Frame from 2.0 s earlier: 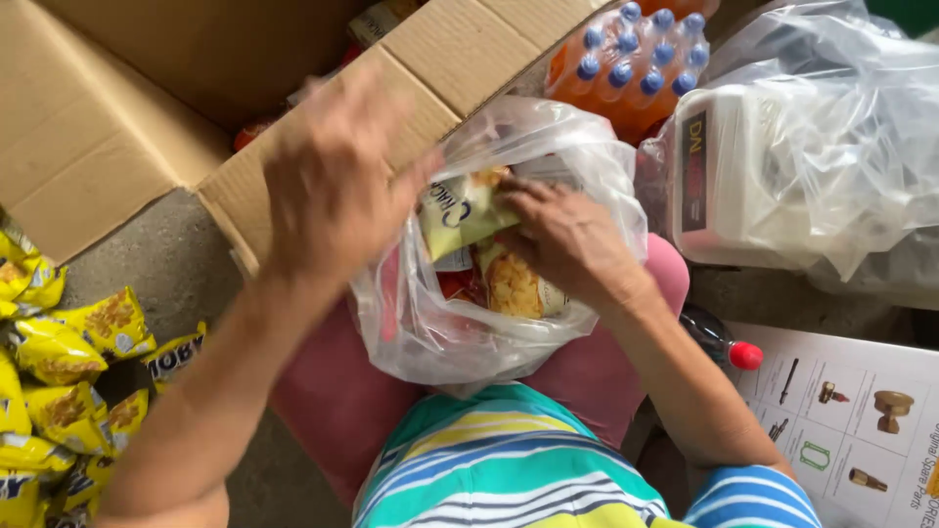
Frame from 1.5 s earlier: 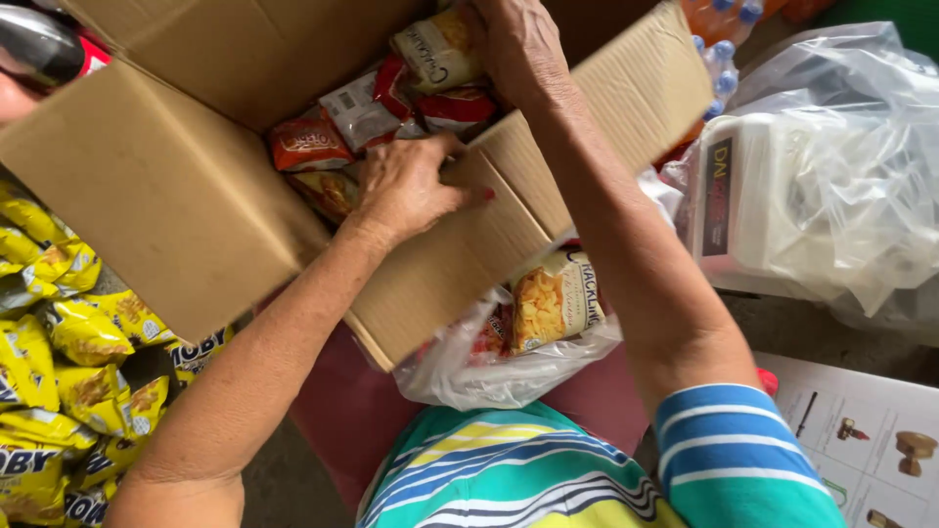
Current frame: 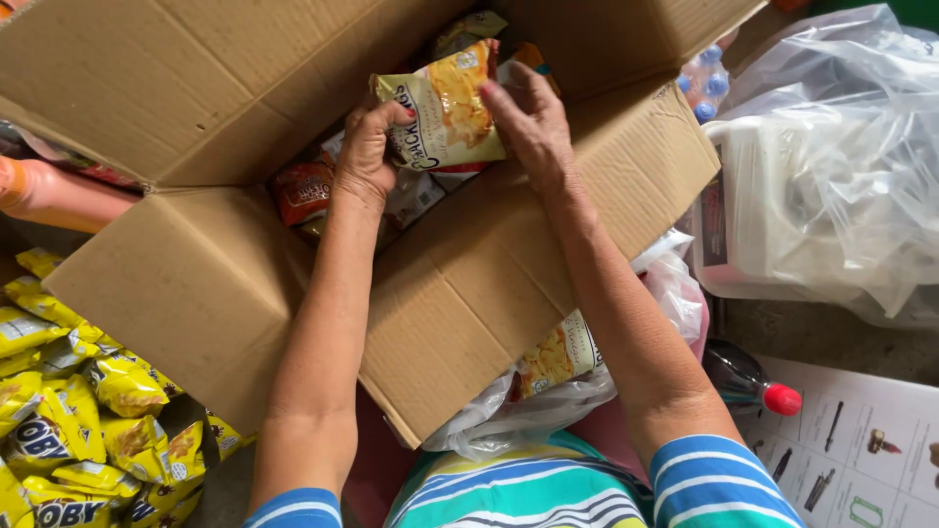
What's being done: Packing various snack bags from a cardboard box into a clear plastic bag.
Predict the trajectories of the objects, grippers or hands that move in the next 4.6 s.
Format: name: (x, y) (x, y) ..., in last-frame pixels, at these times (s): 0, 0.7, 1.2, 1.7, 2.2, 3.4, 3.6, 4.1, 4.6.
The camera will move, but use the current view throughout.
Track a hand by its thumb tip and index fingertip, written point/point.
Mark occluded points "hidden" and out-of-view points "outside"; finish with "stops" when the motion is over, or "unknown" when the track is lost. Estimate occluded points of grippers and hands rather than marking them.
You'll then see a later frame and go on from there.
open cardboard box: (381, 169) (355, 183) (362, 188) (264, 195) (264, 195) (264, 195) (239, 170) (348, 166) (355, 140)
cream Cracklings snack bag: (440, 110) (482, 83) (446, 122) (483, 161) (591, 306) (510, 339) stops
left hand: (404, 113)/(405, 86) (414, 116)/(402, 120) (395, 100)/(412, 115) (471, 162)/(464, 123) (581, 374)/(575, 322) (452, 313)/(424, 259) (384, 172)/(313, 124) (375, 128)/(368, 115) (439, 155)/(421, 94)
right hand: (491, 87)/(506, 66) (533, 67)/(516, 60) (492, 74)/(476, 76) (538, 122)/(509, 78) (644, 270)/(614, 206) (538, 275)/(533, 255) (442, 138)/(457, 101) (460, 163)/(468, 157) (467, 182)/(469, 171)

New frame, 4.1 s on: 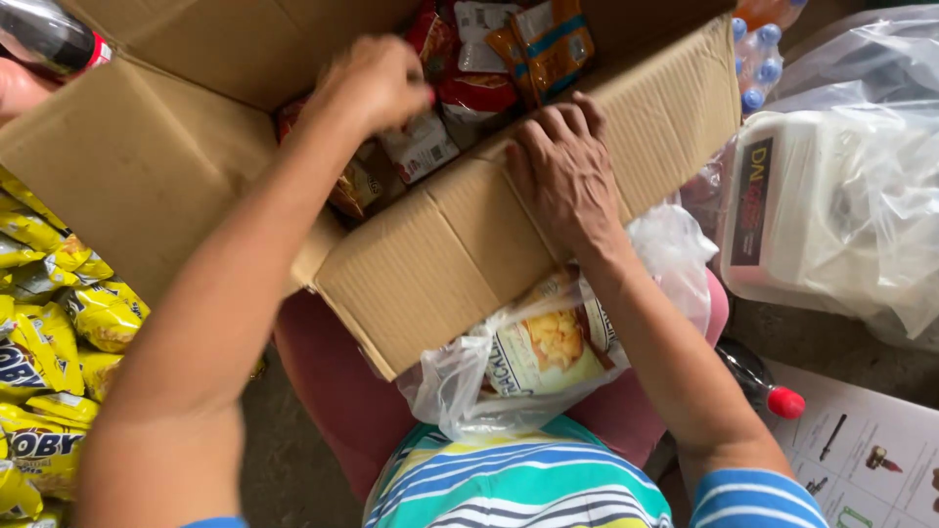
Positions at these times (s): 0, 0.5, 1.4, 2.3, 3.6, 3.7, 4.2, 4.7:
open cardboard box: (396, 132) (408, 103) (454, 90) (422, 107) (416, 112) (414, 106) (421, 105) (421, 102)
red Oishi prawn crackers bag: (477, 103) (477, 103) (489, 117) (535, 74) (534, 84) (528, 86) (494, 83) (513, 87)
left hand: (422, 95)/(415, 81) (477, 133)/(468, 66) (456, 132)/(462, 115) (470, 36)/outside (493, 23)/(492, 37) (490, 23)/(487, 38) (466, 30)/(464, 40) (506, 32)/(503, 31)
right hand: (509, 145)/(519, 139) (513, 166)/(517, 154) (518, 171)/(523, 157) (548, 59)/(549, 37) (563, 66)/(580, 43) (570, 65)/(583, 44) outside (518, 85)/(532, 9)

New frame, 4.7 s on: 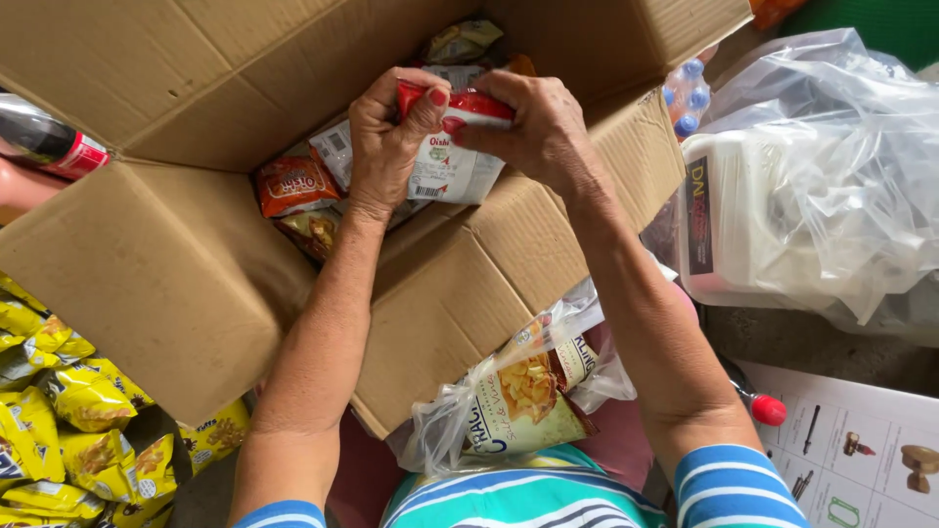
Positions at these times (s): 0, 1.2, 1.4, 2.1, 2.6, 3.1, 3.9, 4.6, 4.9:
open cardboard box: (367, 169) (362, 183) (363, 188) (352, 183) (352, 183) (352, 183) (377, 184) (385, 184) (389, 181)
clear plastic bag: (528, 381) (528, 381) (528, 381) (528, 381) (505, 291) (513, 286) (535, 370) stops
red Oishi prawn crackers bag: (455, 144) (496, 103) (496, 106) (600, 253) (630, 351) (535, 279) (505, 245) stops
left hand: (443, 95)/(442, 92) (442, 112)/(439, 110) (436, 114)/(438, 120) (557, 326)/(557, 261) (511, 302)/(549, 251) (461, 252)/(510, 177) unknown
right hand: (461, 139)/(465, 72) (564, 65)/(541, 68) (569, 66)/(548, 76) (682, 182)/(639, 166) (650, 305)/(623, 299) (558, 197)/(576, 148) (542, 339)/(506, 279) (504, 103)/(504, 86) (553, 94)/(564, 59)

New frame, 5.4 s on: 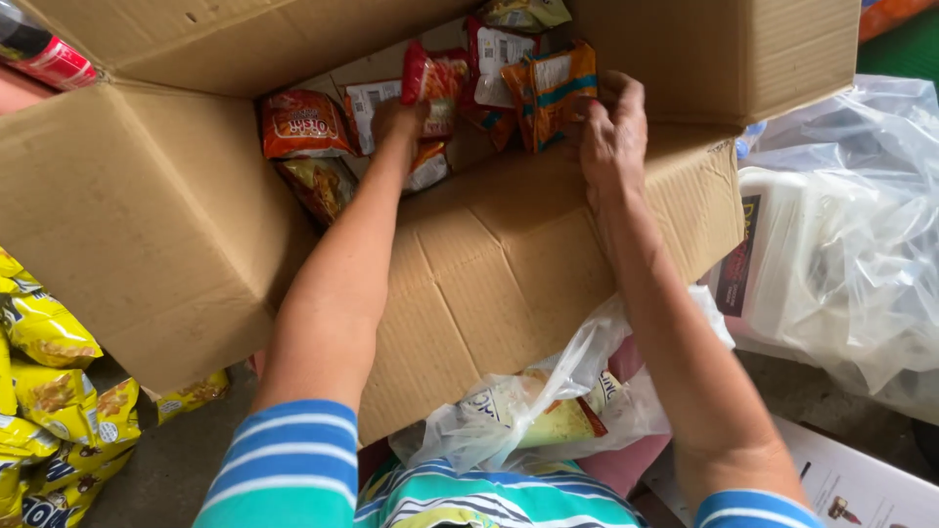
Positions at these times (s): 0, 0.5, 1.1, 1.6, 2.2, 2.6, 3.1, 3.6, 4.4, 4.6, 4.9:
open cardboard box: (418, 154) (422, 161) (413, 163) (415, 158) (315, 106) (315, 106) (315, 106) (315, 106) (315, 106) (315, 106) (333, 90)
clear plastic bag: (558, 396) (558, 396) (558, 396) (558, 396) (558, 396) (558, 396) (537, 276) (517, 291) (503, 329) stops
red Oishi prawn crackers bag: (436, 88) (450, 89) (464, 76) (478, 76) (540, 81) (621, 184) (675, 400) (574, 320) (512, 266) (498, 280) (503, 312)
left hand: (433, 106)/(420, 104) (421, 80)/(413, 59) (400, 44)/(412, 39) (413, 17)/(412, 16) (472, 13)/(476, 8) (525, 157)/(533, 173) (607, 430)/(613, 358) (537, 340)/(526, 213) (492, 312)/(526, 265) (436, 215)/(423, 167) (420, 169)/(354, 102)
right hand: (600, 99)/(610, 70) (482, 49)/(478, 53) (523, 42)/(519, 51) (547, 19)/(520, 38) (655, 14)/(622, 26) (756, 108)/(721, 120) (779, 312)/(733, 292) (645, 276)/(658, 248) (499, 322)/(492, 260) (514, 328)/(505, 291) (466, 62)/(472, 50)

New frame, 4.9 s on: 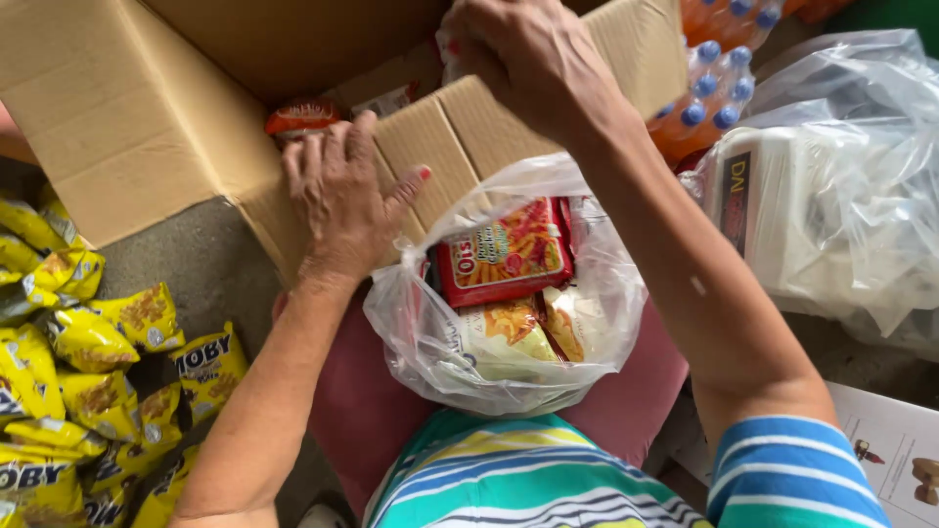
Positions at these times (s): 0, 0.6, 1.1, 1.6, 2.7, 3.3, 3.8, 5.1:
open cardboard box: (345, 95) (393, 114) (408, 107) (414, 124) (409, 112) (406, 114) (395, 118) (305, 179)
orange and white Oishi snack bag: (420, 168) (420, 168) (421, 132) (478, 49) (487, 88) (502, 73) (501, 77) (529, 267)
left hand: (429, 164)/(363, 107) (399, 80)/(385, 56) (425, 136)/(412, 132) (449, 71)/(461, 39) (475, 36)/(473, 37) (453, 35)/(459, 74) (446, 26)/(462, 52) (488, 269)/(453, 202)
right hand: (465, 56)/(469, 46) (506, 115)/(516, 118) (505, 119)/(511, 118) (520, 77)/(542, 28) (510, 97)/(503, 69) (558, 39)/(544, 31) (566, 25)/(546, 34) (581, 209)/(566, 175)

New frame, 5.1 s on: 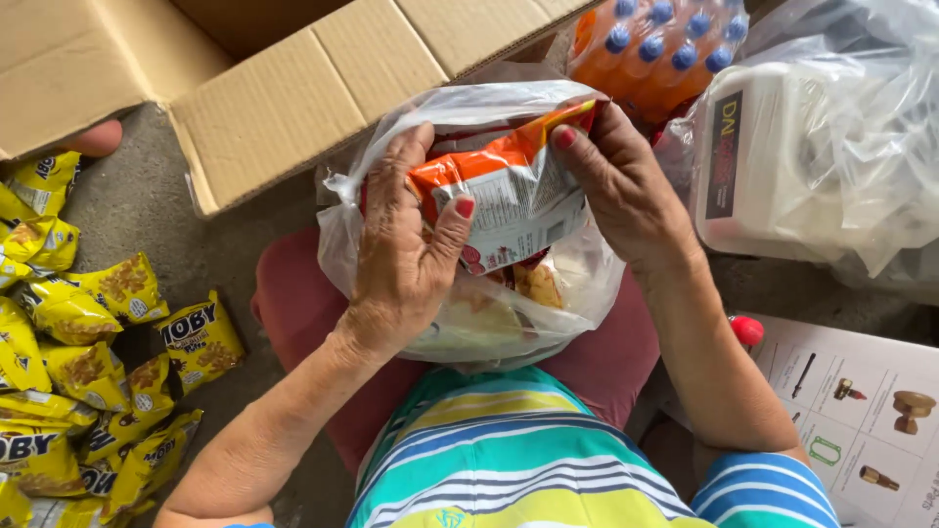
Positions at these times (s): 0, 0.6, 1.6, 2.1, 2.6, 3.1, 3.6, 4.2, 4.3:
open cardboard box: (242, 51) (242, 51) (313, 46) (337, 57) (354, 55) (374, 70) (381, 85) (373, 91) (375, 92)
orange and white Oishi snack bag: (506, 191) (485, 189) (466, 257) stops
orange and white Oishi snack bag: hidden hidden hidden hidden (259, 82) (347, 53) (468, 27) (434, 29) (439, 29)
left hand: (466, 200)/(427, 130) (450, 233)/(458, 170) (332, 36)/(285, 11) (353, 39)/(330, 34) (320, 70)/(300, 31) (343, 83)/(317, 63) (433, 79)/(461, 45) outside outside
right hand: (563, 136)/(548, 102) (504, 147)/(542, 120) outside (412, 95)/(427, 61) (439, 162)/(451, 110) (442, 159)/(453, 114) (486, 32)/outside outside outside/(496, 4)

